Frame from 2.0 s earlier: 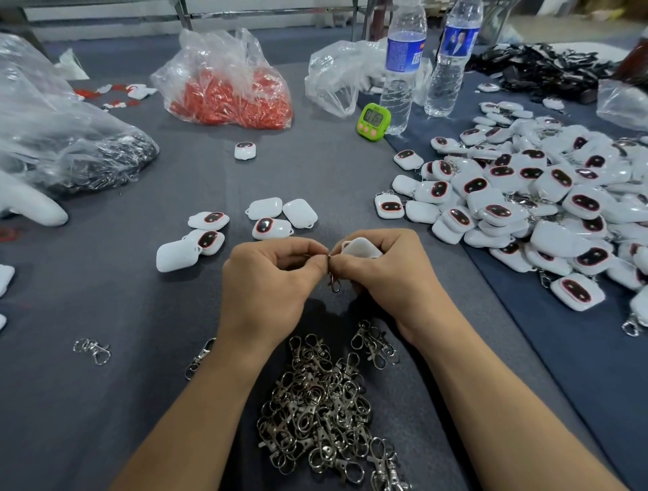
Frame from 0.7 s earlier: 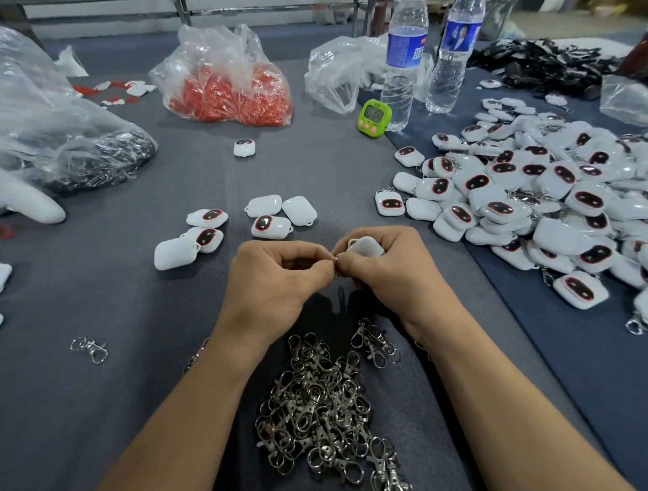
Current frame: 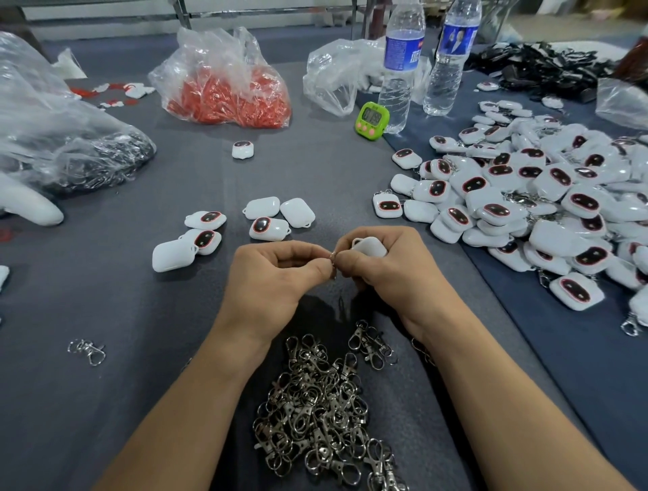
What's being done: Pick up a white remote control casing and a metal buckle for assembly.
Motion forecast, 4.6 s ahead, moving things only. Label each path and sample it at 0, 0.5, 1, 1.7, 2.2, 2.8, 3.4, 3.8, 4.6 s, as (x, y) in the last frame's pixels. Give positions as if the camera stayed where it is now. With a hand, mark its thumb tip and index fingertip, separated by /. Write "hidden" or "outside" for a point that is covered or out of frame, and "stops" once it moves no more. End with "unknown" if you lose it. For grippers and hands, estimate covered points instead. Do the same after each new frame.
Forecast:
white remote casing: (370, 248) (369, 251) (371, 248) (353, 246) (343, 259) (340, 265) (355, 256) (354, 261) (353, 247)
metal swivel buckle: (334, 267) (337, 271) (336, 266) (314, 272) (321, 280) (312, 273) (331, 267) (335, 284) (339, 266)
left hand: (328, 266)/(331, 253) (334, 275)/(337, 266) (335, 265)/(339, 254) (309, 276)/(309, 277) (322, 282)/(325, 276) (322, 276)/(320, 275) (334, 260)/(334, 247) (339, 275)/(338, 268) (343, 260)/(340, 251)
right hand: (332, 261)/(332, 261) (335, 270)/(332, 270) (336, 266)/(334, 266) (342, 256)/(334, 244) (336, 264)/(328, 242) (333, 268)/(322, 251) (351, 256)/(341, 245) (351, 263)/(338, 252) (350, 246)/(342, 232)

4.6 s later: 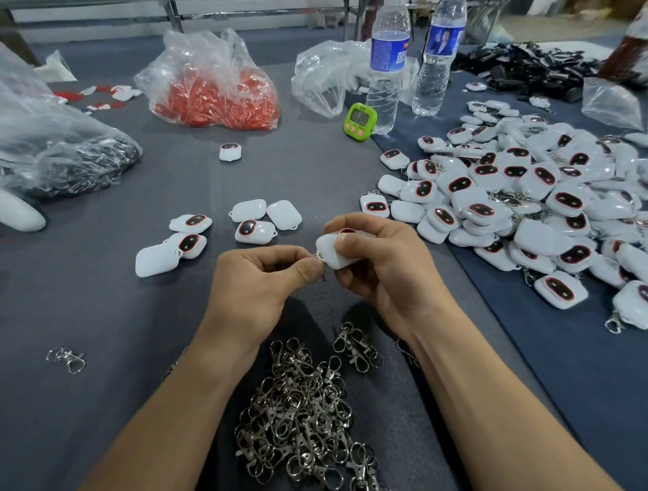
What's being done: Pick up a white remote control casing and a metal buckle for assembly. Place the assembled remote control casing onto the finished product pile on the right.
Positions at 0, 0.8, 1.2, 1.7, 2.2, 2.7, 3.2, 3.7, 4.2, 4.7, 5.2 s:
white remote casing: (337, 249) (334, 243) (333, 247) (338, 248) (345, 244) (333, 249) (358, 245) hidden hidden hidden hidden
metal swivel buckle: (322, 269) (313, 271) (306, 260) (312, 263) (320, 268) (307, 265) hidden hidden hidden hidden hidden
white remote casing: (157, 260) (157, 260) (157, 260) (157, 260) (157, 260) (157, 260) (157, 260) (157, 260) (152, 246) (268, 282) (316, 314)
left hand: (326, 263)/(323, 254) (312, 248)/(316, 246) (310, 260)/(309, 254) (319, 264)/(322, 267) (323, 251)/(333, 244) (308, 262)/(309, 274) (303, 258)/(308, 245) (236, 261)/(212, 219) (161, 238)/(171, 221) (256, 283)/(276, 283) (298, 347)/(291, 342)
right hand: (334, 248)/(325, 235) (331, 244)/(325, 229) (327, 246)/(322, 233) (330, 247)/(324, 234) (339, 242)/(330, 228) (323, 250)/(317, 236) (353, 246)/(357, 234) (348, 244)/(341, 213) (330, 276)/(312, 256) (284, 294)/(276, 258) (295, 334)/(312, 315)

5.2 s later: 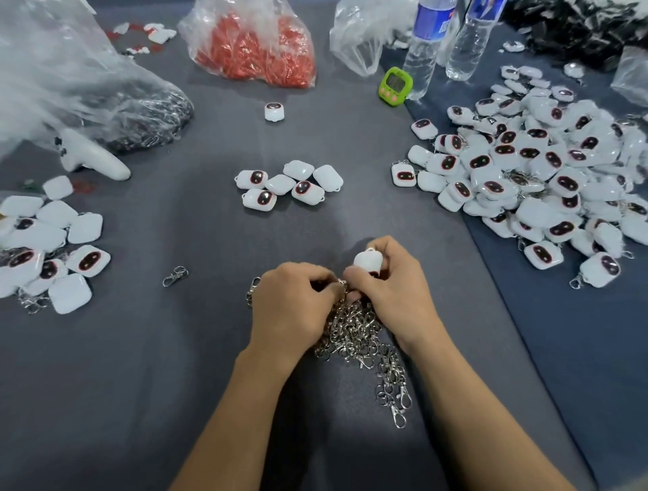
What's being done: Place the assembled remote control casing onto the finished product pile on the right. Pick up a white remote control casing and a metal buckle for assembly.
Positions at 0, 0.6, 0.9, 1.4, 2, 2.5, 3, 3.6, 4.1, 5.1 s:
white remote casing: (369, 262) (358, 263) (366, 264) (361, 270) (373, 275) (370, 280) (370, 271) (353, 255) (344, 255) (339, 247)
metal swivel buckle: (340, 285) (329, 271) (331, 270) (327, 275) (335, 281) (336, 290) (330, 281) (319, 265) (321, 264) (321, 252)
left hand: (346, 284)/(340, 280) (322, 271)/(324, 265) (319, 270)/(322, 266) (327, 275)/(329, 263) (331, 287)/(332, 275) (332, 294)/(339, 287) (330, 289)/(338, 286) (314, 265)/(315, 268) (318, 268)/(320, 266) (319, 251)/(322, 241)
right hand: (344, 275)/(358, 262) (329, 272)/(329, 254) (336, 278)/(339, 272) (327, 273)/(328, 263) (339, 279)/(337, 279) (337, 281)/(335, 286) (332, 276)/(332, 278) (349, 258)/(351, 244) (347, 249)/(338, 244) (343, 246)/(331, 238)

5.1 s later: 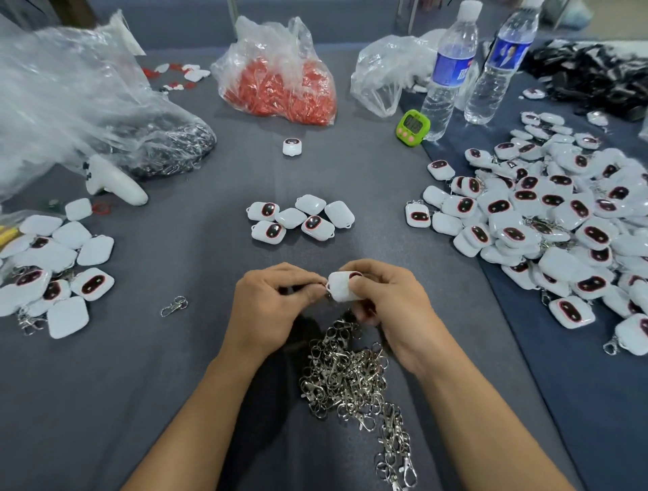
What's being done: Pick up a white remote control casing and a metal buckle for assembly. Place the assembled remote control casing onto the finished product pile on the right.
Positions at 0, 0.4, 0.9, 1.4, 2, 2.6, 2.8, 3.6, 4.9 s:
white remote casing: (345, 285) (348, 256) (352, 250) (353, 249) (348, 254) (347, 256) (350, 253) (359, 257) hidden
metal swivel buckle: (326, 290) (328, 264) (330, 267) (334, 254) (329, 261) (327, 264) (329, 258) (326, 262) hidden
left hand: (324, 288)/(327, 278) (327, 259)/(327, 260) (337, 250)/(343, 252) (334, 256)/(339, 253) (326, 263)/(327, 270) (327, 265)/(323, 278) (330, 258)/(332, 261) (338, 263)/(338, 256) (344, 264)/(346, 257)
right hand: (350, 284)/(337, 275) (352, 255)/(342, 247) (353, 250)/(345, 240) (357, 249)/(346, 239) (349, 250)/(340, 246) (346, 251)/(340, 244) (353, 250)/(343, 239) (363, 257)/(352, 248) (343, 238)/(339, 217)

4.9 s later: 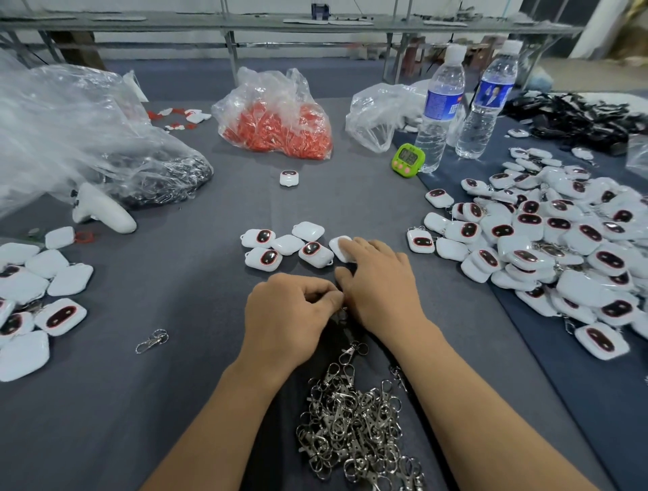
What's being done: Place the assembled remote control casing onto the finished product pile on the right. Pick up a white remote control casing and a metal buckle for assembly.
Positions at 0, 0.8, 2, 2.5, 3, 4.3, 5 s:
white remote casing: (342, 248) (374, 290) (385, 300) (386, 289) (386, 289) (395, 283) (359, 285)
metal swivel buckle: (342, 312) (344, 285) (348, 285) (345, 283) (350, 294) (317, 282) (336, 303)
left hand: (346, 291)/(349, 283) (337, 287)/(348, 277) (350, 290)/(348, 286) (345, 285)/(349, 280) (345, 287)/(349, 279) (316, 287)/(315, 292) (344, 304)/(344, 300)
right hand: (343, 266)/(338, 244) (370, 280)/(360, 267) (350, 274)/(354, 280) (347, 281)/(349, 274) (352, 283)/(350, 286) (380, 265)/(369, 259) (353, 284)/(347, 266)

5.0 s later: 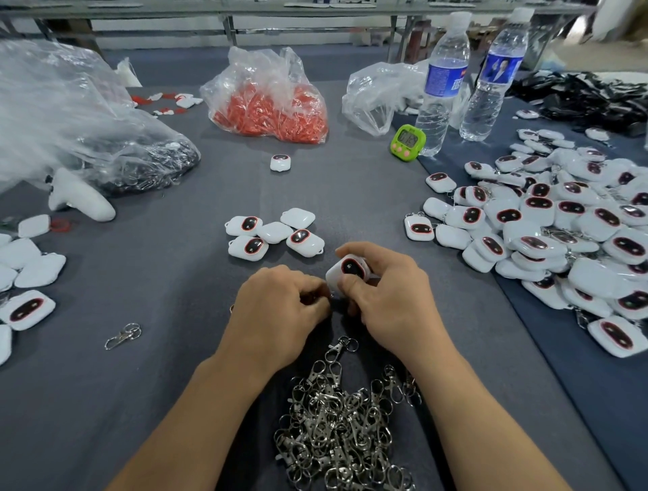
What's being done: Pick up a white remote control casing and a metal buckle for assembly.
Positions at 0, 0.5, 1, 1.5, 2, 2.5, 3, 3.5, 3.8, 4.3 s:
white remote casing: (347, 275) (348, 276) (349, 281) (361, 272) (359, 268) (357, 262) (349, 264) (360, 256) (343, 265) (363, 256)
metal swivel buckle: (324, 296) (325, 295) (324, 297) (335, 282) (349, 293) (329, 276) (330, 284) (335, 278) stops
left hand: (332, 297)/(333, 292) (332, 300)/(334, 297) (331, 296)/(329, 295) (338, 287)/(340, 278) (349, 277)/(349, 280) (345, 278)/(347, 259) (329, 281)/(323, 295) (342, 262)/(354, 268) (323, 301)/(316, 313) (346, 263)/(356, 265)
right hand: (344, 275)/(337, 255) (345, 274)/(337, 256) (342, 281)/(336, 264) (355, 276)/(349, 260) (356, 270)/(349, 255) (353, 263)/(348, 245) (338, 267)/(339, 249) (357, 253)/(353, 240) (333, 273)/(330, 252) (360, 255)/(354, 238)

